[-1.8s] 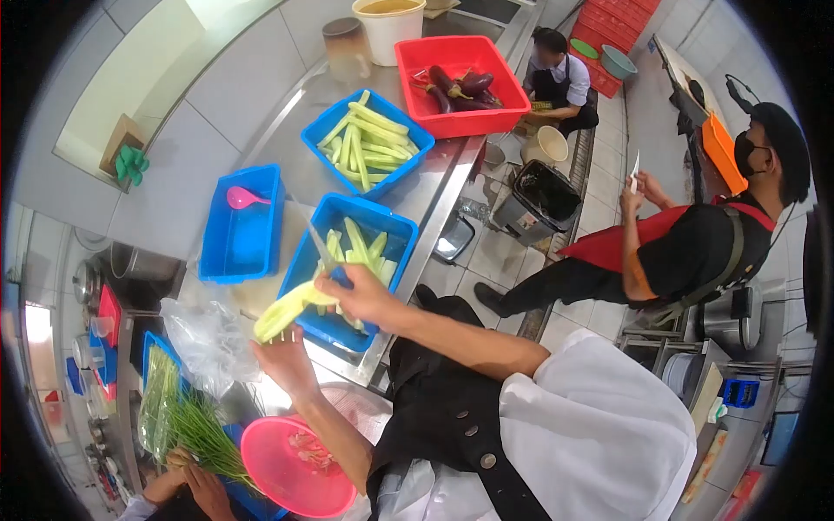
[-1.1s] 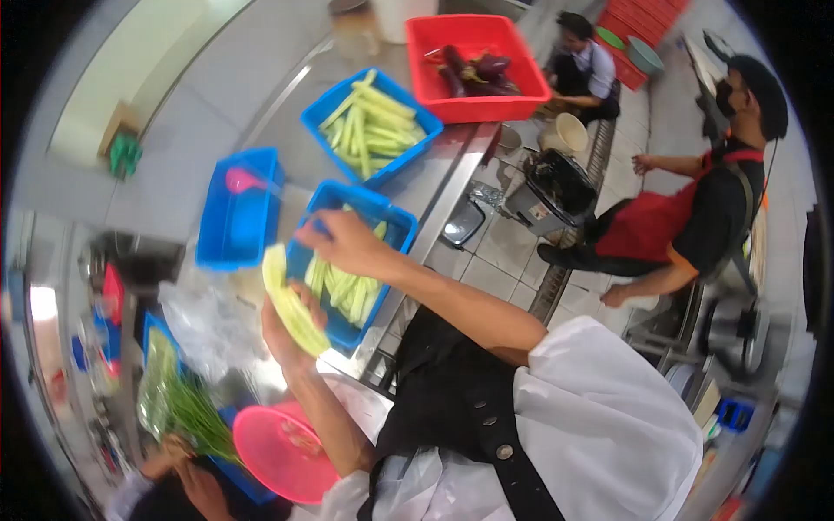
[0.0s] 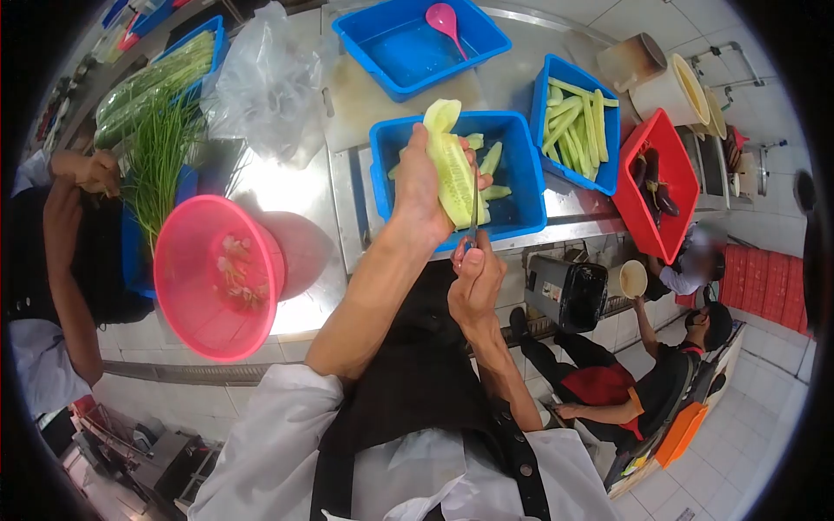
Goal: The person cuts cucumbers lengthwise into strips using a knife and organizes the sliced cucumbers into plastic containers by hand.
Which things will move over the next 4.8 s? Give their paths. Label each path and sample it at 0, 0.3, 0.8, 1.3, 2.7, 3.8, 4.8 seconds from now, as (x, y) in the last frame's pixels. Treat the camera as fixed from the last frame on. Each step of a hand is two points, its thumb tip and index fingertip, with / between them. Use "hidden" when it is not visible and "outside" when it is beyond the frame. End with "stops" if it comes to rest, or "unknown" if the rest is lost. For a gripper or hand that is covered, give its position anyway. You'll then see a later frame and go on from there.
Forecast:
blue-handled knife: (473, 219) (472, 215) (478, 208) (472, 198) (492, 178) hidden hidden
peeled cucumber half: (451, 164) (449, 164) (459, 171) (464, 182) (494, 186) (562, 157) (577, 136)
left hand: (418, 127)/(461, 144) (415, 133)/(459, 146) (422, 141)/(469, 154) (429, 146)/(477, 166) (455, 130)/(495, 156) (552, 98)/(573, 109) (577, 89)/(598, 101)
right hand: (476, 245)/(460, 253) (474, 240)/(461, 240) (471, 234)/(464, 217) (463, 237)/(455, 235) (487, 228)/(483, 208) (560, 168)/(561, 151) (584, 140)/(587, 134)

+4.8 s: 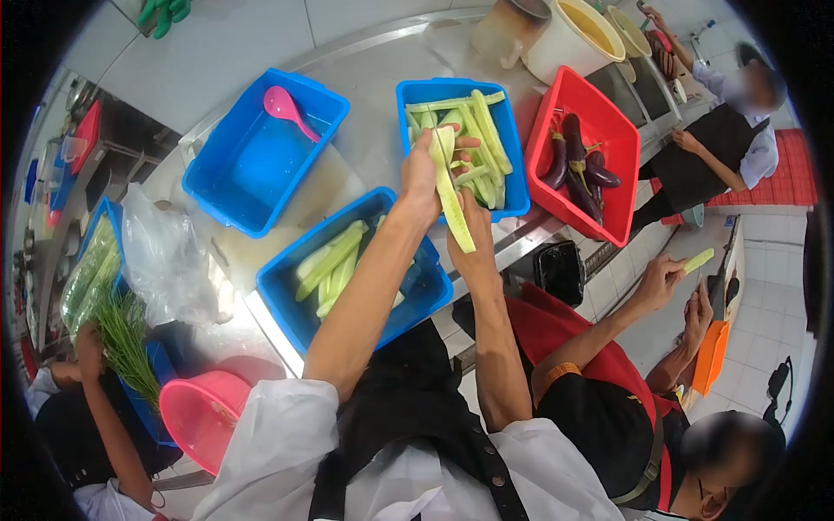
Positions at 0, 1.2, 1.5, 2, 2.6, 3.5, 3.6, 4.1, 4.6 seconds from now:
blue-handled knife: hidden hidden hidden hidden (517, 220) (526, 205) (526, 204) (526, 187) (528, 187)
peeled cucumber half: (447, 190) (454, 212) (448, 212) (452, 210) hidden hidden hidden hidden hidden
left hand: (426, 131)/(460, 129) (436, 147)/(463, 146) (429, 152)/(455, 150) (426, 156)/(452, 158) (444, 125)/(435, 116) (465, 149)/(449, 136) (467, 160)/(452, 149) (448, 142)/(442, 135) (420, 133)/(430, 130)
right hand: (448, 203)/(451, 193) (441, 190)/(455, 184) (438, 191)/(453, 192) (439, 197)/(449, 168) (508, 229)/(518, 242) (515, 224)/(515, 240) (514, 224)/(514, 240) (514, 205)/(514, 218) (516, 203)/(515, 216)

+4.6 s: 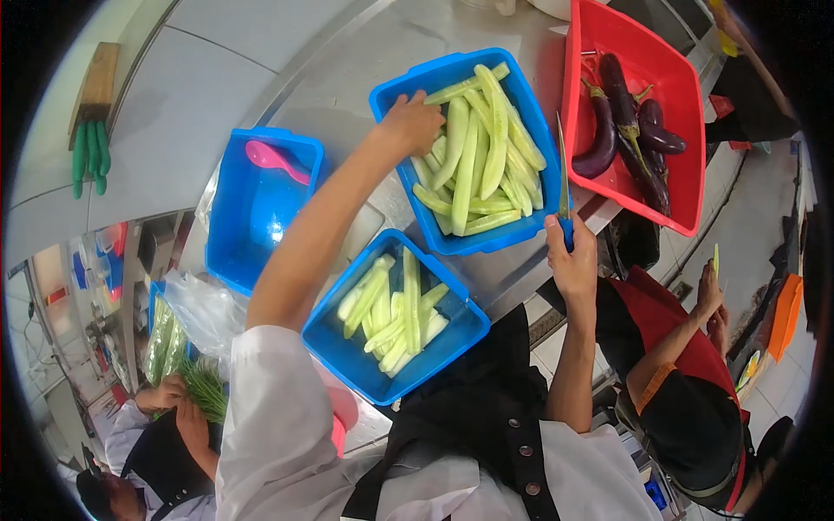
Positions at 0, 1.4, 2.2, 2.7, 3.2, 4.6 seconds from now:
blue-handled knife: (564, 190) (563, 250) (358, 363) (361, 453) (352, 453) (351, 425)
long peeled cucumber half: hidden (474, 165) (352, 392) (284, 435) (294, 438) (293, 439)
left hand: (421, 138)/(434, 126) (446, 151)/(428, 149) (306, 395)/(344, 374) (254, 427)/(269, 429) (259, 427)/(272, 433) (260, 429)/(278, 430)
right hand: (549, 217)/(552, 229) (545, 278)/(541, 289) (352, 390)/(351, 379) (370, 477)/(370, 453) (360, 475)/(373, 453) (363, 447)/(359, 423)

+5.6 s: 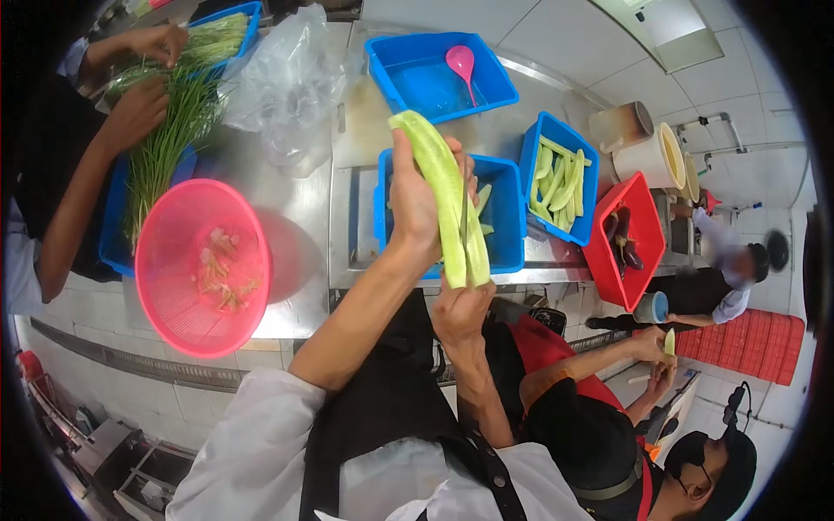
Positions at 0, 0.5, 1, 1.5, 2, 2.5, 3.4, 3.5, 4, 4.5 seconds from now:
blue-handled knife: (464, 227) (466, 228) hidden hidden hidden hidden (442, 225) (443, 222) (453, 221) (455, 194)
long peeled cucumber half: (447, 195) (460, 213) (443, 209) (437, 212) (436, 214) (423, 224) (426, 227) (427, 226) (427, 223) (430, 219)
left hand: (394, 129)/(458, 150) (413, 151)/(459, 173) (386, 138)/(440, 141) (393, 139)/(412, 131) (386, 142)/(415, 134) (369, 155)/(396, 150) (368, 159)/(394, 149) (369, 158)/(395, 148) (375, 149)/(411, 138) (372, 152)/(400, 142)
right hand: (453, 267)/(445, 264) (448, 258)/(458, 238) (439, 269)/(444, 235) (431, 260)/(440, 243) (426, 263)/(434, 245) (425, 269)/(429, 251) (425, 289)/(429, 269) (456, 299)/(460, 274) (602, 269)/(590, 259) (592, 221)/(577, 217)

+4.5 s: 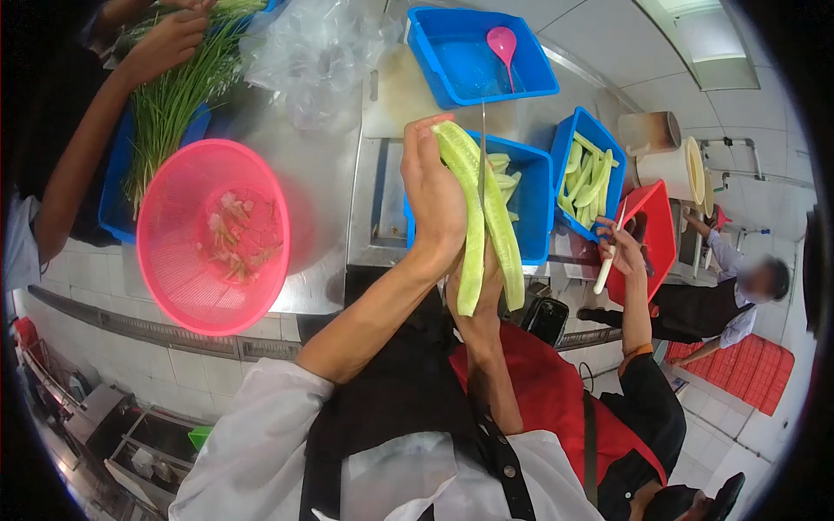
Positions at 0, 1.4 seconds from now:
blue-handled knife: (482, 177) (461, 150)
long peeled cucumber half: (480, 208) (475, 234)
left hand: (426, 128)/(455, 121) (451, 142)/(480, 149)
right hand: (616, 224)/(601, 217) (556, 71)/(541, 67)

